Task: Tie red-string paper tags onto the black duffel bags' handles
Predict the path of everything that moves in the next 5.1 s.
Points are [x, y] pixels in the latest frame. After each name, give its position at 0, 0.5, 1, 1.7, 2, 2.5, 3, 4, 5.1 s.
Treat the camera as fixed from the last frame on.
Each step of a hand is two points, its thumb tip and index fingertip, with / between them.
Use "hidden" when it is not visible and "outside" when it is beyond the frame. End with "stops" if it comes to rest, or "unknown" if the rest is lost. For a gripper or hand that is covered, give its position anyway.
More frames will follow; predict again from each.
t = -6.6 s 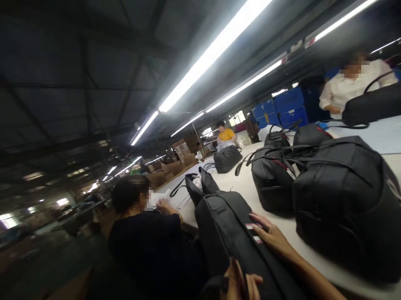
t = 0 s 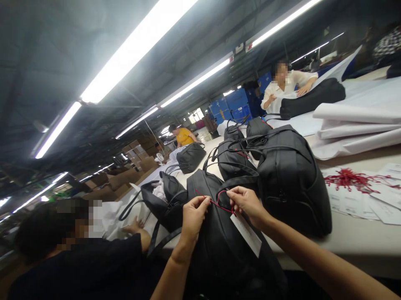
white paper tag with red string: [246, 232] hidden hidden [236, 211] [236, 211] [234, 211] [236, 212] [238, 209] [242, 214]
left hand: [213, 198]/[211, 200] [214, 194]/[215, 196] [211, 193]/[211, 193] [217, 192]/[218, 192] [215, 194]/[216, 191] [210, 193]/[210, 190] [210, 191]/[207, 185] [214, 190]/[212, 189] [215, 194]/[217, 193]
right hand: [226, 191]/[231, 196] [214, 195]/[215, 199] [215, 195]/[217, 202] [207, 186]/[203, 184] [204, 187]/[202, 187] [212, 186]/[208, 185] [210, 185]/[209, 190] [210, 189]/[214, 192] [220, 196]/[215, 194]

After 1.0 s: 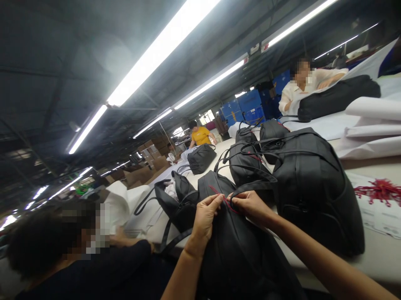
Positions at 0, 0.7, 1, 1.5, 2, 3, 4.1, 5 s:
white paper tag with red string: hidden [250, 217] [250, 217] [248, 216] [250, 217] [253, 215] [256, 221] [256, 224]
left hand: [223, 196]/[223, 196] [231, 196]/[231, 195] [229, 197]/[229, 194] [224, 196]/[224, 193] [223, 193]/[220, 187] [227, 193]/[225, 191] [228, 197]/[229, 196] [225, 197]/[225, 197]
right hand: [228, 198]/[230, 205] [220, 188]/[217, 186] [217, 189]/[215, 189] [226, 189]/[221, 187] [223, 187]/[222, 193] [223, 192]/[227, 195] [233, 199]/[228, 197] [231, 201]/[225, 199]

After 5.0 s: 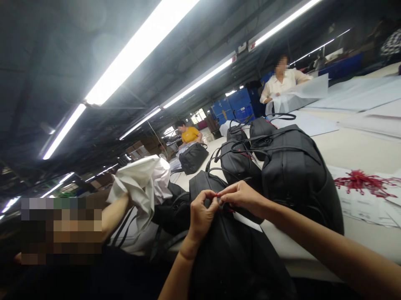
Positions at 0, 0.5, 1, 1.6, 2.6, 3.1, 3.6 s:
left hand: [216, 196]/[216, 196] [216, 199]/[214, 198] [216, 197]/[215, 198] [215, 200]/[214, 200] [222, 201]/[221, 198] [222, 202]/[223, 202] [224, 202]/[225, 207]
right hand: [222, 201]/[216, 199] [217, 198]/[213, 195] [216, 197]/[216, 200] [214, 201]/[215, 198] [220, 188]/[223, 190] [222, 200]/[220, 203] [232, 196]/[236, 200]

